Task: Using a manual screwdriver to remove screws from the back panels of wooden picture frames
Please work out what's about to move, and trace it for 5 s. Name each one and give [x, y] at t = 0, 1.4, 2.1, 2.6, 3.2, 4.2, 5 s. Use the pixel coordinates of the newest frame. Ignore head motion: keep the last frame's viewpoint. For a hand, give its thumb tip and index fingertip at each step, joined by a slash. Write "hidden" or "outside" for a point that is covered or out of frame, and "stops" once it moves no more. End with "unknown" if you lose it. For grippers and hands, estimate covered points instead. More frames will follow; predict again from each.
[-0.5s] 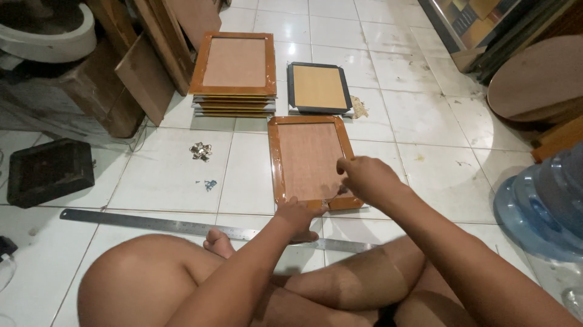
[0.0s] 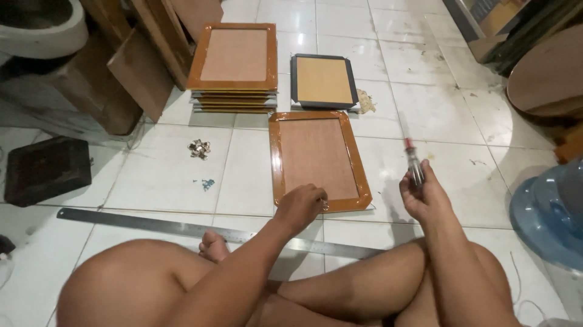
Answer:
screwdriver with clear and red handle: [413, 160] [388, 157] [385, 162] [395, 173] [393, 184] [393, 175] [413, 187]
small metal frame hanger: [324, 206] [324, 206] [324, 206] [324, 206] hidden [180, 136] hidden
left hand: [319, 204]/[324, 200] [167, 186]/[169, 183] [191, 183]/[194, 176] [255, 188]/[254, 187] [326, 217]/[329, 217] [177, 138]/[181, 140] [148, 202]/[153, 213]
right hand: [428, 160]/[414, 169] [401, 154]/[391, 157] [400, 156]/[388, 163] [385, 176]/[384, 175] [384, 190]/[377, 195] [373, 207]/[372, 184] [424, 202]/[423, 194]

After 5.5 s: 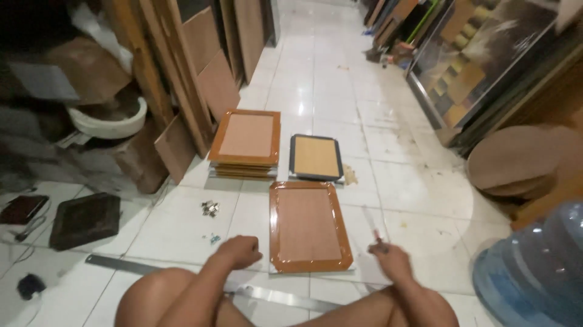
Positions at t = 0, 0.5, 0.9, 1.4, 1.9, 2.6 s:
screwdriver with clear and red handle: [377, 237] [367, 241] [383, 244] [365, 219] [304, 142] [297, 140]
orange-brown wooden picture frame: [308, 224] [315, 221] [317, 223] [302, 178] [260, 114] [253, 117]
left hand: [256, 256]/[253, 255] [282, 260]/[281, 257] [275, 254]/[282, 251] [255, 210]/[257, 199] [221, 138]/[221, 132] [214, 139]/[205, 135]
right hand: [372, 250]/[372, 249] [361, 256]/[358, 259] [373, 259]/[366, 253] [347, 231]/[344, 220] [292, 148]/[295, 142] [286, 145]/[288, 146]

